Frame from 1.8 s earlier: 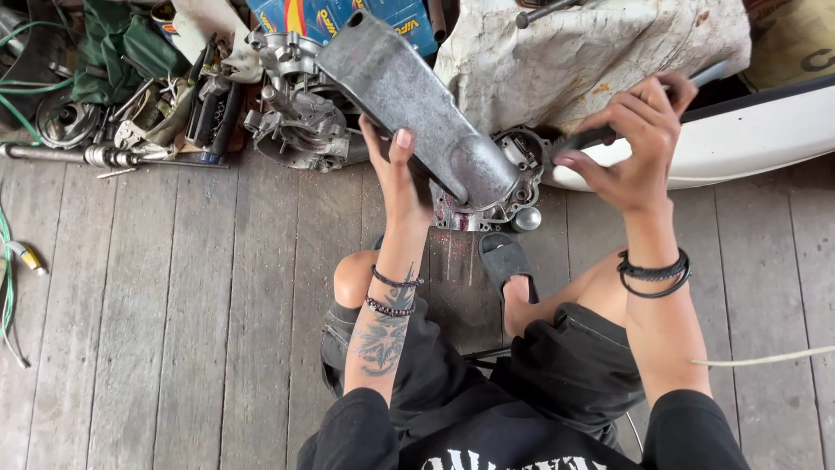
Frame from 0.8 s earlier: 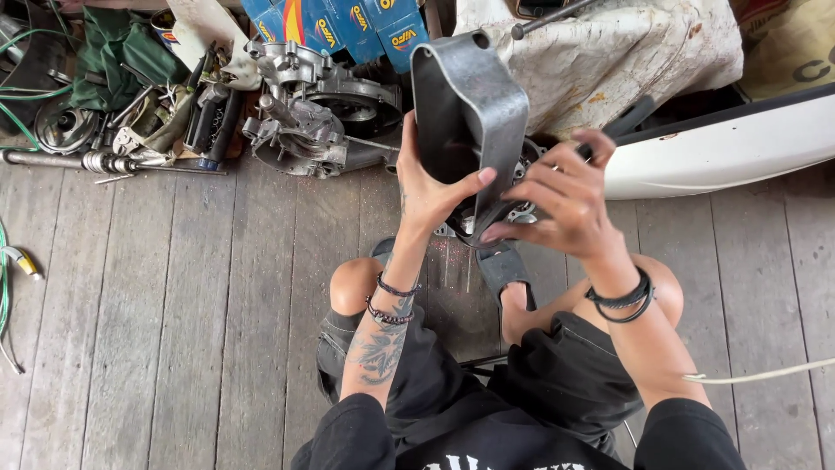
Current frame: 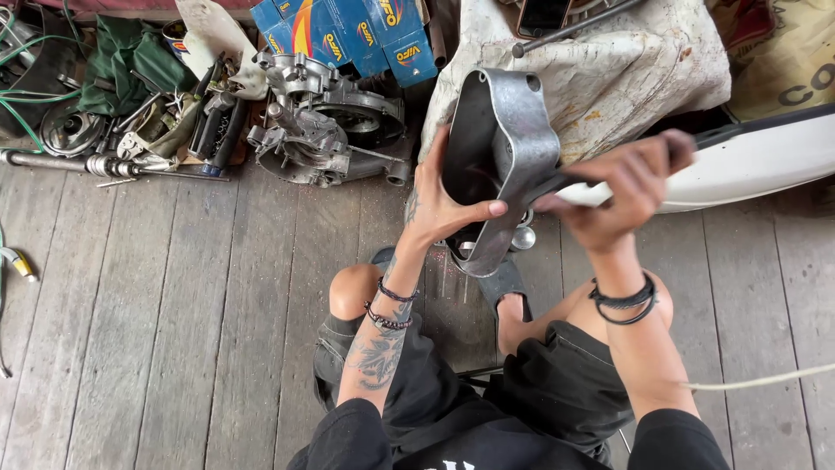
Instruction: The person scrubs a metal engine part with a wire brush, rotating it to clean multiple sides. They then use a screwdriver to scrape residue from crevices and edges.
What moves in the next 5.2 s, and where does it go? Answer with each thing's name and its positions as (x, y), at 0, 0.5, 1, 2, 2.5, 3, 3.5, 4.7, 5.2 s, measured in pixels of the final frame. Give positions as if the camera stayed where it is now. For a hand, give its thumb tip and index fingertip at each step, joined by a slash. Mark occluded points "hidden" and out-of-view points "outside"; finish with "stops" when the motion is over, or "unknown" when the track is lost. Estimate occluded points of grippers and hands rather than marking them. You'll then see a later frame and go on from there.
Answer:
gray cast metal engine housing: (501, 159) (520, 183) (495, 162) (467, 143) (469, 148) (472, 149) (454, 141) (452, 173) (467, 170)
black-handled wire brush: (624, 162) (643, 150) (577, 165) (532, 184) (543, 183) (566, 168) (532, 206) (553, 185) (568, 186)
left hand: (500, 205)/(443, 125) (531, 236)/(489, 144) (495, 208)/(452, 115) (480, 175)/(417, 103) (484, 178)/(423, 106) (488, 191)/(428, 103) (469, 192)/(409, 106) (385, 147)/(399, 133) (408, 185)/(446, 134)
right hand: (537, 205)/(568, 170) (570, 182)/(595, 149) (556, 159)/(595, 125) (510, 181)/(522, 182) (516, 178)/(529, 178) (549, 157)/(555, 161) (502, 198)/(518, 198) (523, 181)/(530, 182) (540, 181)/(548, 179)

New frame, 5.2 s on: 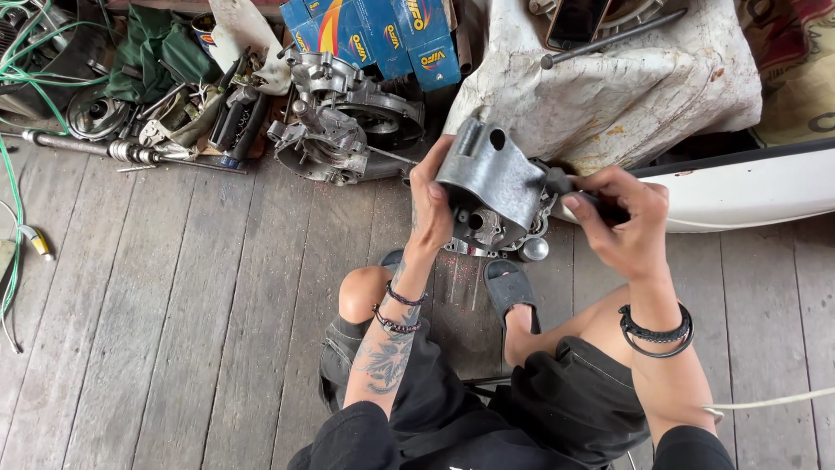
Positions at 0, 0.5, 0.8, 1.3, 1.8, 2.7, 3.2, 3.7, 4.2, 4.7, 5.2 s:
gray cast metal engine housing: (493, 180) (494, 181) (506, 191) (505, 198) (503, 188) (516, 198) (493, 164) (497, 169) stops
black-handled wire brush: (595, 202) (595, 202) (588, 212) (595, 204) (580, 189) (643, 166) (622, 166) (613, 175) (641, 169) (602, 183) (608, 188)
left hand: (434, 192)/(473, 142) (445, 200)/(474, 146) (479, 212)/(490, 151) (501, 240)/(494, 155) (507, 228)/(487, 150) (520, 225)/(519, 164) (529, 204)/(475, 120) (521, 209)/(492, 133) (525, 209)/(490, 133) (534, 211)/(504, 135) (533, 204)/(511, 140)
right hand: (566, 195)/(574, 194) (566, 194)/(575, 199) (557, 209)/(567, 208) (564, 198)/(568, 198) (548, 234)/(573, 161) (650, 186)/(662, 114) (603, 164)/(604, 164) (575, 198)/(595, 180) (616, 179)/(623, 166) (567, 181)/(563, 165) (565, 188)/(568, 167)

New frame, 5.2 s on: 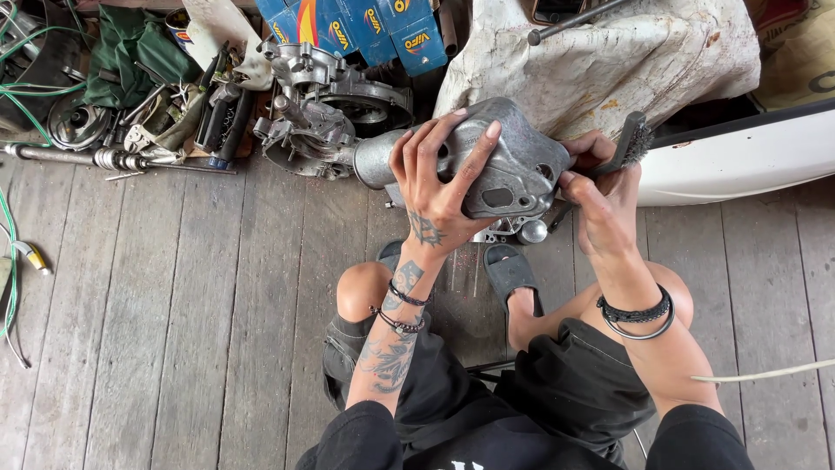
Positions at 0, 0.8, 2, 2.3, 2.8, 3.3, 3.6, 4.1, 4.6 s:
left hand: (526, 194)/(499, 129) (522, 192)/(493, 126) (529, 189)/(506, 132) (528, 191)/(502, 131) (529, 198)/(486, 123) (530, 199)/(477, 116) (533, 198)/(474, 114) (531, 190)/(469, 104) (536, 194)/(475, 105)
right hand: (559, 173)/(561, 151) (557, 176)/(561, 156) (565, 176)/(563, 158) (565, 176)/(563, 160) (560, 182)/(560, 160) (555, 177)/(557, 150) (551, 171)/(560, 150) (540, 172)/(555, 149) (548, 174)/(561, 149)

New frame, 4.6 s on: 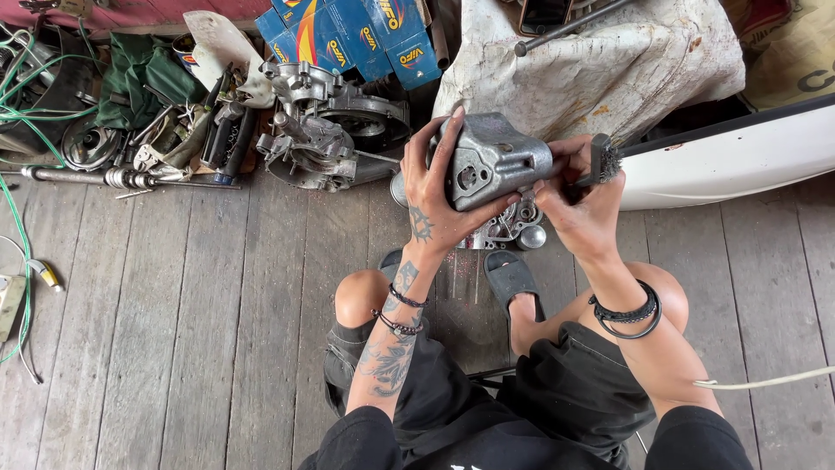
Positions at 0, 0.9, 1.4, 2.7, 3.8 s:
gray cast metal engine housing: (488, 161) (488, 160) (488, 168) (490, 182) (461, 176)
black-handled wire brush: (591, 179) (591, 178) (581, 190) (588, 164) (554, 194)
left hand: (521, 195)/(457, 112) (517, 197)/(458, 115) (474, 183)/(447, 108) (511, 199)/(467, 140) (440, 165)/(422, 131)
right hand: (534, 177)/(545, 152) (527, 178)/(544, 155) (527, 176)/(533, 151) (535, 167)/(566, 155) (478, 223)/(502, 206)

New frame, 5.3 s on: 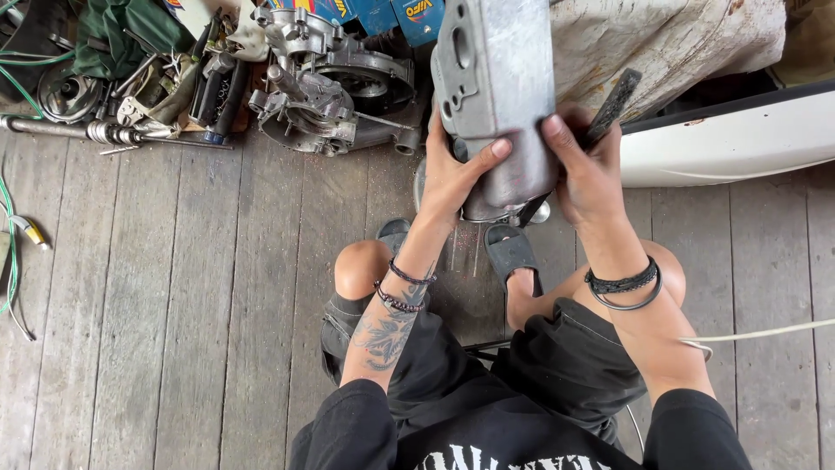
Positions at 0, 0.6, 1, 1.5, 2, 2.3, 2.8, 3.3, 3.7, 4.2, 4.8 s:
gray cast metal engine housing: (500, 98) (426, 118) (420, 112) (388, 94) (393, 99) (396, 98) (400, 100) (445, 115) (458, 117) (476, 116) (469, 98)
black-handled wire brush: (590, 138) (578, 124) (498, 168) hidden hidden hidden hidden hidden hidden hidden hidden
screwdriver with dark translucent handle: hidden hidden hidden hidden hidden hidden hidden (542, 117) (539, 134) (551, 130) (596, 235)
left hand: (504, 145)/(453, 87) (393, 101)/(441, 87) (390, 102)/(443, 89) (362, 106)/(428, 88) (360, 105)/(429, 88) (363, 114)/(443, 89) (368, 123)/(446, 93) (414, 156)/(483, 110) (423, 162)/(511, 109) (451, 169)/(512, 124) (485, 166)/(451, 104)
right hand: (548, 113)/(553, 119) (573, 97)/(568, 92) (494, 181)/(495, 160) (486, 201)/(477, 169) (510, 207)/(520, 197) (519, 210)/(514, 210) (540, 115)/(543, 135) (593, 17)/(589, 35) (583, 63)/(574, 63) (555, 83)/(576, 57) (539, 178)/(542, 178)

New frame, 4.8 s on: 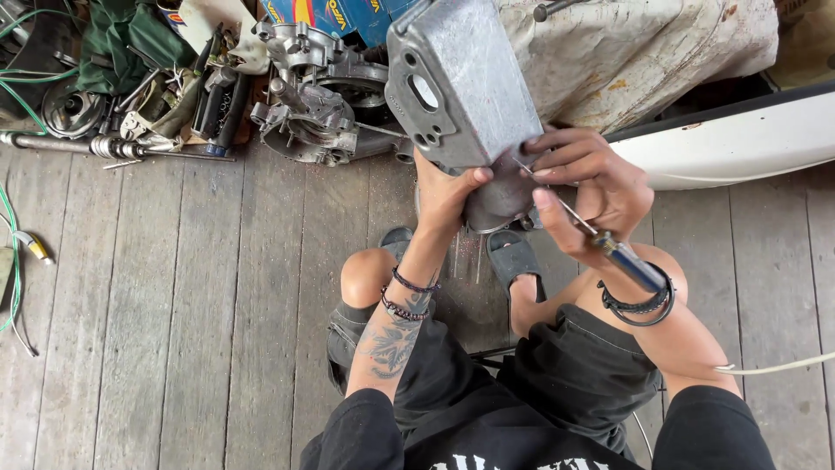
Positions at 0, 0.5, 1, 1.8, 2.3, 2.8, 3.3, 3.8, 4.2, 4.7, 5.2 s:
screwdriver with dark translucent handle: (600, 238) (588, 234) (580, 231) (574, 236) (576, 234) (578, 229) (578, 230) (578, 228) (573, 231) (578, 227) (572, 230)
left hand: (487, 173)/(452, 113) (497, 163)/(445, 113) (463, 144)/(431, 121) (462, 141)/(429, 113) (462, 136)/(433, 111) (460, 132)/(430, 109) (463, 138)/(429, 112) (460, 130)/(428, 109) (469, 137)/(433, 109) (472, 137)/(435, 111) (465, 134)/(432, 111)
right hand: (542, 183)/(545, 183) (519, 170)/(534, 178) (513, 165)/(524, 176) (512, 171)/(523, 187) (517, 166)/(526, 180) (512, 164)/(523, 178) (509, 169)/(521, 180) (513, 165)/(524, 174) (510, 166)/(521, 177) (516, 161)/(526, 171) (508, 167)/(519, 178)

